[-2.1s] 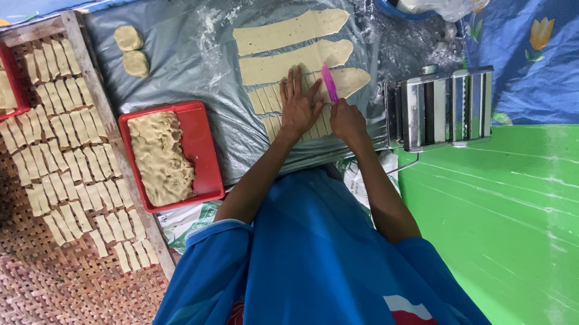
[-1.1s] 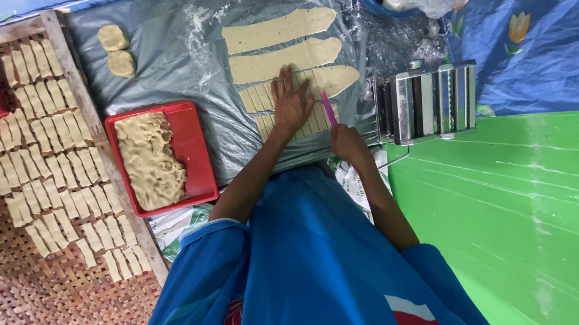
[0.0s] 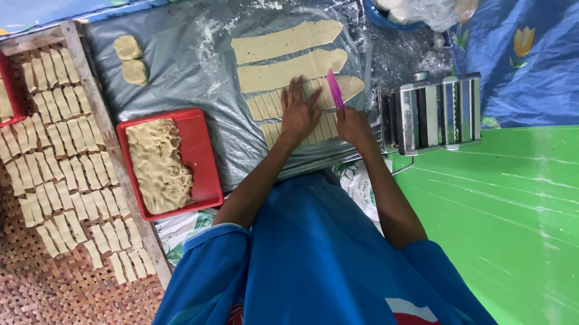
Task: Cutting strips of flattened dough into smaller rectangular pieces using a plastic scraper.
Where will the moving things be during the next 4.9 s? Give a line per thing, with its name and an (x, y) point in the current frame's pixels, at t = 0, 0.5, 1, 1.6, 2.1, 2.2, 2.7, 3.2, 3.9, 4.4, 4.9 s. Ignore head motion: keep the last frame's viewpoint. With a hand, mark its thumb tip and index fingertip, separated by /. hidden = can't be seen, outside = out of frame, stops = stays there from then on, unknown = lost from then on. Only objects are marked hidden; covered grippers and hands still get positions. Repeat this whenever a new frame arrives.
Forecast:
pink plastic scraper: (337, 94) (337, 94) (340, 106) (341, 119) (336, 101) (339, 109) (345, 105) (337, 98) (335, 96) (346, 122) (338, 101)
left hand: (318, 110)/(322, 91) (322, 111)/(325, 93) (324, 111)/(325, 94) (323, 111)/(326, 97) (322, 112)/(323, 100) (322, 112)/(323, 99) (326, 113)/(329, 93) (327, 113)/(328, 96) (328, 114)/(328, 95) (326, 112)/(326, 95) (327, 118)/(325, 101)
right hand: (339, 107)/(341, 119) (338, 106)/(342, 118) (343, 120)/(341, 130) (342, 133)/(344, 146) (338, 113)/(338, 130) (342, 121)/(339, 137) (343, 121)/(348, 134) (338, 113)/(339, 123) (333, 109)/(337, 119) (347, 137)/(349, 147) (337, 114)/(337, 124)

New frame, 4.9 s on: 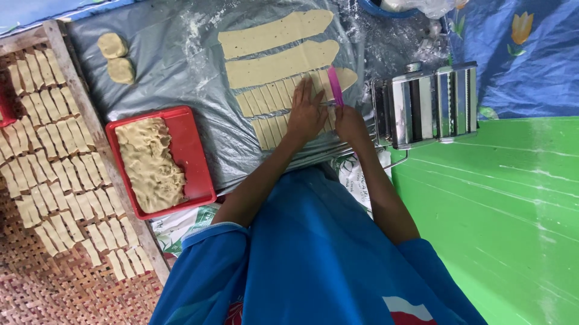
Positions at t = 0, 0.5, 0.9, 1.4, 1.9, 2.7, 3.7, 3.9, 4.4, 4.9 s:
pink plastic scraper: (337, 91) (346, 85) (341, 85) (341, 92) (349, 106) (358, 85) (353, 82) (356, 76) (369, 128) (373, 120)
rounded dough end scrap: hidden hidden hidden (359, 73) (359, 73) (359, 73) (359, 73) (359, 73) (356, 63) (352, 55)
left hand: (326, 109)/(324, 92) (330, 109)/(332, 88) (331, 110)/(331, 91) (330, 113)/(328, 94) (329, 110)/(326, 93) (328, 110)/(326, 97) (332, 111)/(330, 100) (329, 109)/(330, 98) (344, 82)/(355, 61) (341, 68)/(351, 52)
right hand: (337, 105)/(337, 116) (345, 98)/(349, 109) (343, 99)/(345, 109) (341, 108)/(343, 116) (351, 121)/(350, 131) (357, 100)/(360, 111) (353, 98)/(354, 106) (352, 93)/(354, 103) (366, 144)/(360, 156) (371, 138)/(366, 149)

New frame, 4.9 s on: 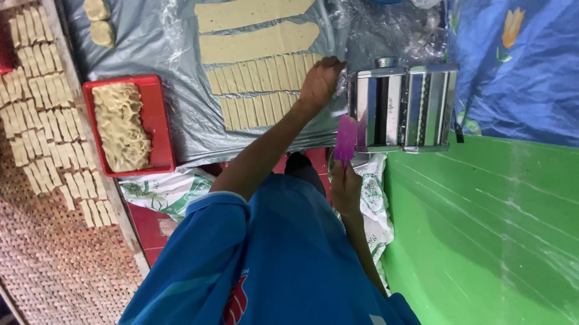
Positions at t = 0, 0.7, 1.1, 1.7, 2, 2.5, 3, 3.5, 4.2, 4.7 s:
pink plastic scraper: (346, 145) (294, 145) (245, 154) (200, 161) (203, 157) (247, 119) (233, 82) (240, 79) (245, 83) (251, 100)
rounded dough end scrap: (342, 68) (182, 149) (148, 153) hidden hidden hidden hidden hidden hidden hidden
left hand: (333, 78)/(346, 62) (189, 149)/(191, 139) (168, 147)/(171, 146) (185, 141)/(183, 138) (174, 143)/(169, 143) (160, 147)/(159, 147) (162, 162)/(156, 159) (186, 134)/(185, 136) (238, 78)/(234, 65) (239, 76)/(236, 62)
right hand: (338, 164)/(332, 173) (295, 163)/(295, 175) (247, 171)/(251, 182) (202, 179)/(212, 188) (205, 175)/(212, 183) (253, 152)/(244, 137) (232, 102)/(241, 103) (242, 100)/(254, 99) (247, 110)/(258, 103) (250, 128)/(262, 124)

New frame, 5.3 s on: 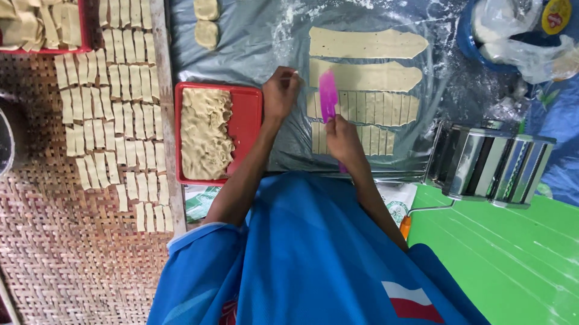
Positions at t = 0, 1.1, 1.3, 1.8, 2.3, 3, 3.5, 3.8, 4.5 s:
pink plastic scraper: (328, 100) (322, 95) (315, 88) (314, 81) (314, 83) (311, 106) (312, 96) (310, 83) (317, 86)
left hand: (297, 75)/(296, 72) (235, 138)/(216, 126) (246, 125)/(242, 121) (297, 87)/(301, 70) (302, 81)/(305, 67) (299, 79)/(302, 62) (297, 83)/(301, 68) (294, 87)/(299, 71) (305, 90)/(309, 73)
right hand: (327, 128)/(326, 133) (320, 114)/(320, 122) (315, 107)/(315, 114) (316, 103)/(318, 105) (311, 107)/(318, 107) (307, 128)/(314, 130) (306, 119)/(314, 119) (308, 106)/(316, 105) (316, 104)/(321, 110)

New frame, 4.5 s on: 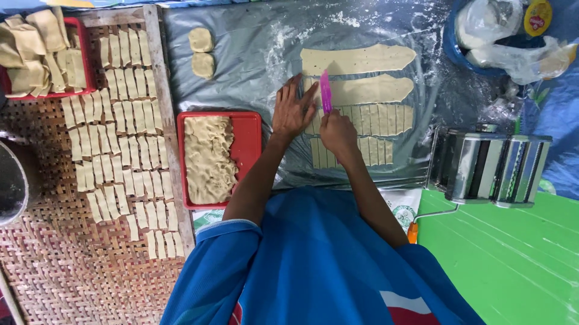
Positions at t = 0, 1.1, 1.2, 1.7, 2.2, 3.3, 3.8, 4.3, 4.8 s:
pink plastic scraper: (326, 97) (324, 117) (325, 118) (323, 109) (329, 102) (326, 105) (329, 124) (329, 109) (336, 103)
left hand: (315, 102)/(317, 85) (317, 105)/(318, 85) (317, 106)/(318, 85) (316, 106)/(318, 87) (320, 110)/(322, 89) (324, 109)/(322, 88) (324, 110)/(322, 89) (324, 111)/(326, 93) (329, 119)/(328, 94)
right hand: (327, 114)/(332, 119) (321, 139)/(327, 141) (321, 141)/(326, 145) (320, 134)/(325, 136) (329, 118)/(332, 126) (323, 129)/(329, 130) (327, 144)/(336, 142) (327, 127)/(331, 131) (336, 120)/(339, 126)

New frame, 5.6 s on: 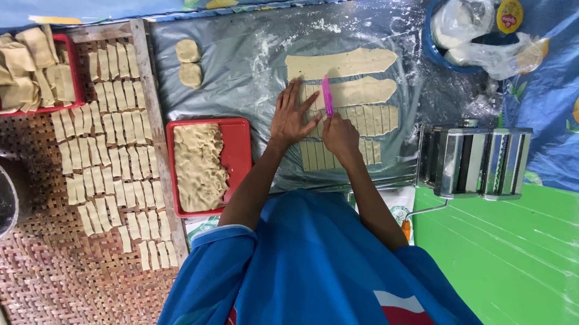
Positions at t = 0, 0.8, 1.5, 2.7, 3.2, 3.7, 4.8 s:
pink plastic scraper: (327, 99) (329, 117) (328, 105) (336, 103) (340, 123) (336, 100) (340, 98)
left hand: (321, 117)/(319, 92) (323, 118)/(321, 95) (322, 118)/(320, 94) (323, 120)/(320, 93) (322, 119)/(318, 92) (322, 119)/(315, 91) (338, 110)/(335, 92)
right hand: (329, 117)/(333, 124) (326, 137)/(333, 139) (327, 124)/(331, 129) (334, 121)/(339, 127) (340, 141)/(345, 148) (336, 119)/(339, 122) (338, 115)/(344, 121)

